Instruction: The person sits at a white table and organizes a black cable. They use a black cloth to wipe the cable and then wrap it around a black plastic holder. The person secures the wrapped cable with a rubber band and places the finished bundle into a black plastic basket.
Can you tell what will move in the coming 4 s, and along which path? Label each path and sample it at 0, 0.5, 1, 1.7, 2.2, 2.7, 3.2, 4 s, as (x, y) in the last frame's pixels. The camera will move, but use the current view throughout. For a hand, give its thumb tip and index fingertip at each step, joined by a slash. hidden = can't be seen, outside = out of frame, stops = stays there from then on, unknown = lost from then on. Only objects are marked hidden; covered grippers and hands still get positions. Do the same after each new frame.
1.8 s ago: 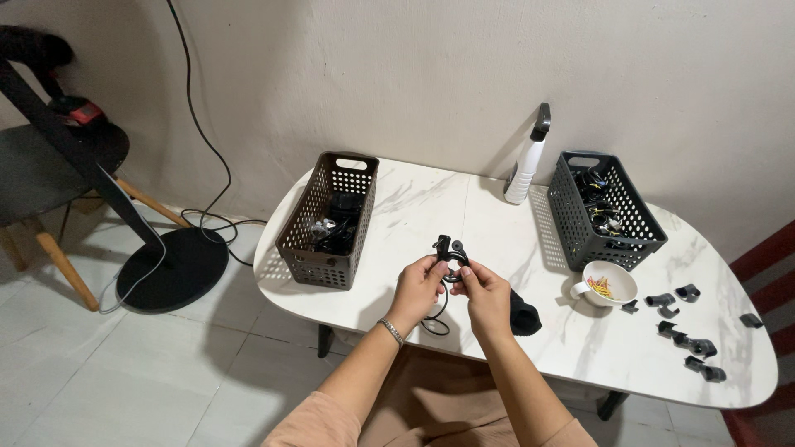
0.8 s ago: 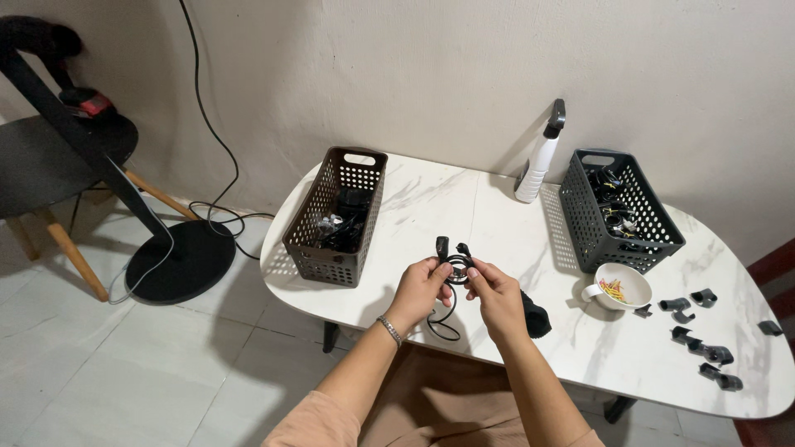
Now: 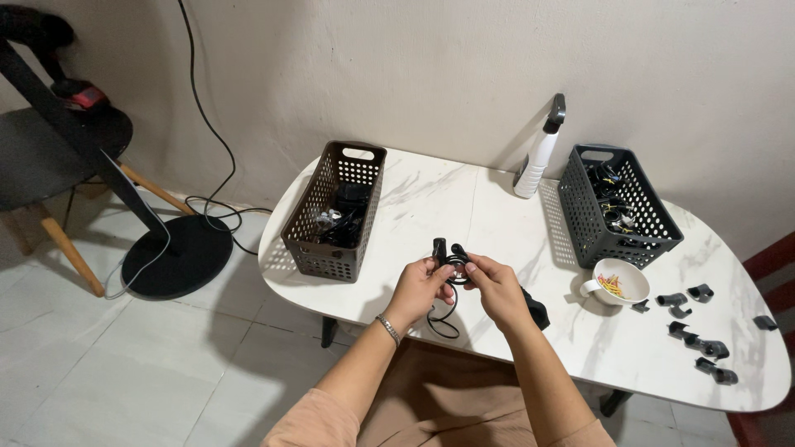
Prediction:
black coiled cable: (455, 266) (455, 271) (455, 270) (442, 250) (445, 265) (449, 270) (460, 273) (479, 274)
left hand: (450, 267)/(455, 272) (450, 272)/(453, 278) (453, 272)/(455, 282) (436, 248)/(441, 260) (438, 264)/(442, 275) (444, 273)/(448, 282) (458, 284)/(456, 262) (479, 291)/(481, 262)
right hand: (468, 266)/(459, 256) (463, 261)/(458, 254) (463, 258)/(457, 252) (439, 303)/(430, 292) (450, 278)/(451, 265) (454, 267)/(457, 278) (469, 276)/(471, 284) (490, 268)/(501, 279)

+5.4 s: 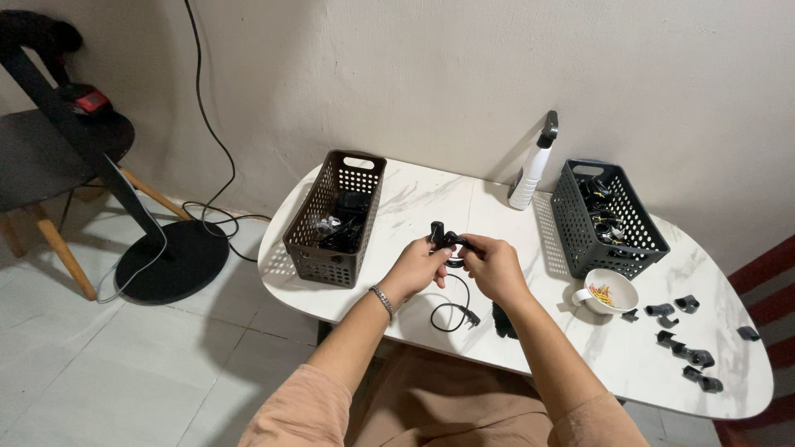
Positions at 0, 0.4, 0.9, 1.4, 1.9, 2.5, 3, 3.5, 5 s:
black coiled cable: (452, 251) (454, 253) (444, 247) (432, 262) (436, 278) (442, 290) (453, 293) (452, 285) (438, 250)
left hand: (450, 250)/(453, 257) (452, 256)/(456, 262) (439, 248)/(441, 256) (430, 264)/(437, 271) (432, 282)/(433, 290) (438, 292)/(438, 297) (440, 298)/(456, 273) (449, 294)/(445, 287) (436, 250)/(435, 257)
right hand: (465, 252)/(458, 240) (470, 258)/(462, 242) (438, 299)/(427, 293) (455, 274)/(450, 269) (457, 274)/(448, 271) (453, 288)/(444, 285) (460, 289)/(458, 292) (466, 280)/(452, 276) (454, 277)/(450, 265)

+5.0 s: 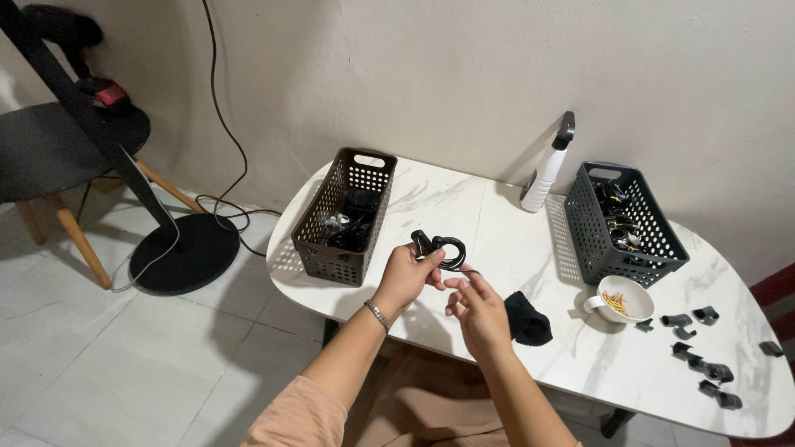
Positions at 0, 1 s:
black coiled cable: (445, 252) (452, 280)
left hand: (442, 252)/(442, 259) (451, 281)/(446, 281)

